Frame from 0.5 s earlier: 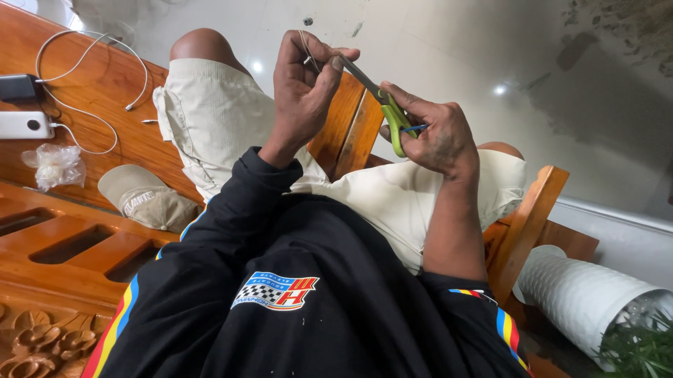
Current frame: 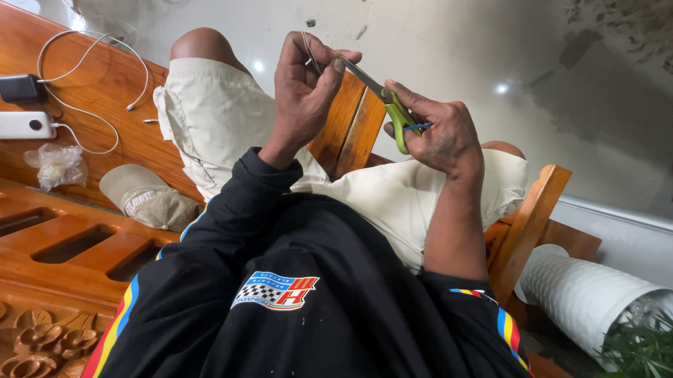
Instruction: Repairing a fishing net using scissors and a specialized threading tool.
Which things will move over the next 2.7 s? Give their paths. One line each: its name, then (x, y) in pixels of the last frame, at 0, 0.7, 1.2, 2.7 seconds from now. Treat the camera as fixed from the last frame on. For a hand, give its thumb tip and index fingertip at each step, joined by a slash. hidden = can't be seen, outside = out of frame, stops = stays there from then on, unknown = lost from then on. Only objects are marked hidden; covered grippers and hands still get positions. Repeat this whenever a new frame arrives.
green-handled scissors: (388, 101) (414, 76) (399, 65) (398, 69)
fishing net line with small weights: (312, 57) (323, 49) (323, 46) (323, 43)
left hand: (340, 59)/(326, 61) (319, 40)/(320, 27) (331, 42)/(328, 36) (338, 52)/(338, 45)
right hand: (407, 129)/(390, 83) (400, 99)/(418, 61) (400, 82)/(411, 48) (396, 82)/(408, 52)

